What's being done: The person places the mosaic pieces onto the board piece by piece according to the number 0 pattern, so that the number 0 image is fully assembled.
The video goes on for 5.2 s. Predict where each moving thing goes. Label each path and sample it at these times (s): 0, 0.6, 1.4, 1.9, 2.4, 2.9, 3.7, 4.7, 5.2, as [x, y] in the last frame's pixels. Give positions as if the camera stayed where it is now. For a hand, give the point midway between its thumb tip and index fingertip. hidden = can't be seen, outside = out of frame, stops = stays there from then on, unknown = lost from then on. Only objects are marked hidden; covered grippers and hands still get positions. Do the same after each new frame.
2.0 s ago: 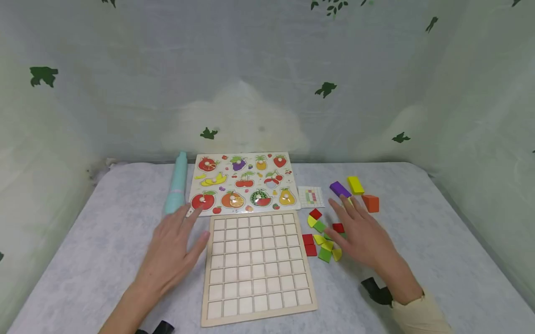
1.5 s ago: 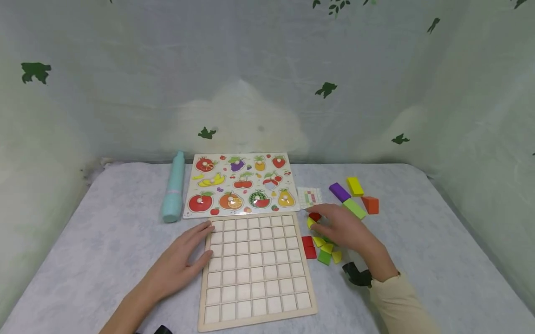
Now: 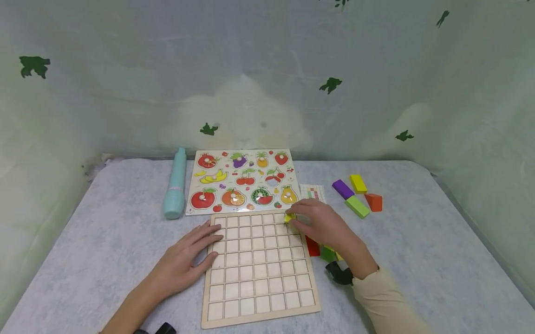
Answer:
yellow quarter-circle tile: [288, 219] [251, 229] [244, 233] stops
red square tile: [321, 213] [321, 213] [321, 213] [321, 213] [321, 213] [322, 212] [306, 213] [257, 231] [257, 231]
right hand: [280, 221] [243, 230] [237, 235] [268, 230] [300, 210] [312, 214] [295, 215] [248, 233] [248, 234]

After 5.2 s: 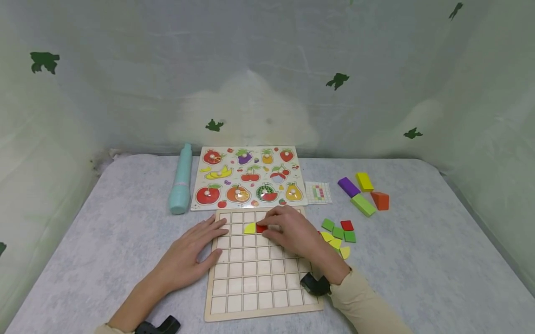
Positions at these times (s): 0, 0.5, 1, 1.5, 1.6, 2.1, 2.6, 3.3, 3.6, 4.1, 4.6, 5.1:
yellow quarter-circle tile: [327, 237] [327, 237] [327, 237] [327, 237] [327, 237] [323, 223] [319, 220] [292, 223] [276, 224] [273, 227] stops
right hand: [252, 230] [273, 222] [297, 219] [317, 219] [317, 224] [312, 226] [310, 222] [281, 224] [267, 227] [264, 229] [268, 229] [293, 227]

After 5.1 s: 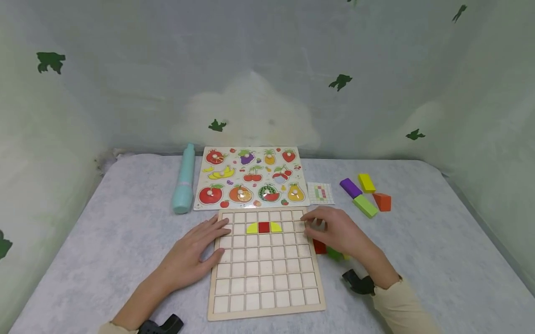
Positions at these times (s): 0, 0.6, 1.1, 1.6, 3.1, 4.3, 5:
red square tile: hidden [317, 236] [319, 230] [296, 230] [277, 239] stops
red square tile: [320, 248] [320, 248] [320, 248] [320, 248] [320, 248] [304, 241] [280, 250]
right hand: [295, 228] [309, 234] [310, 232] [287, 234] [297, 240] [293, 244] [271, 251]

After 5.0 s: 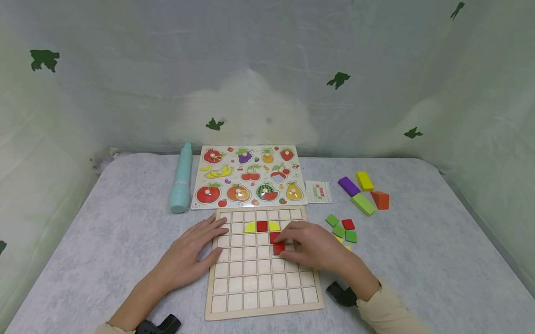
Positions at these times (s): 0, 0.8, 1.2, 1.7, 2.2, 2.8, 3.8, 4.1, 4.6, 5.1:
red square tile: [348, 224] [348, 224] [348, 224] [348, 224] [348, 224] [343, 219] [305, 237] [290, 249] [278, 265] [278, 265]
right hand: [269, 250] [278, 247] [301, 232] [325, 222] [339, 223] [336, 222] [297, 239] [282, 252] [270, 267] [289, 251]

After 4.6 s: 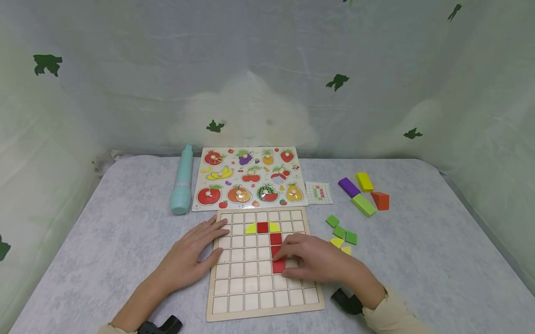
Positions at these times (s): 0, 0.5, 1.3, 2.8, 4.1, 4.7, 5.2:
yellow quarter-circle tile: [337, 242] [337, 242] [337, 242] [326, 235] [284, 273] [279, 280] [279, 280]
right hand: [270, 268] [290, 252] [325, 239] [316, 235] [275, 274] [268, 282] [271, 279]

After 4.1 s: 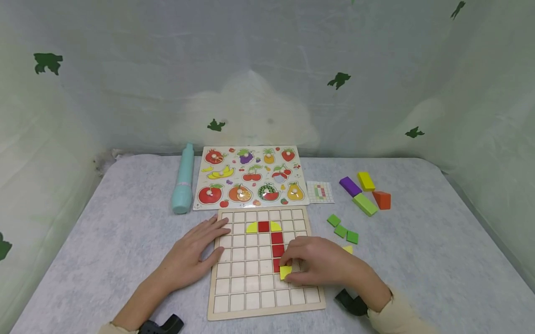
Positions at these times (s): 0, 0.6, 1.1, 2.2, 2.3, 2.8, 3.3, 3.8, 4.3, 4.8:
green square tile: [334, 252] [334, 252] [334, 252] [334, 252] [332, 251] [323, 243] [295, 253] [271, 277] [267, 281] [267, 281]
right hand: [276, 273] [269, 281] [272, 279] [322, 250] [322, 251] [312, 246] [286, 256] [262, 279] [258, 284] [286, 258]

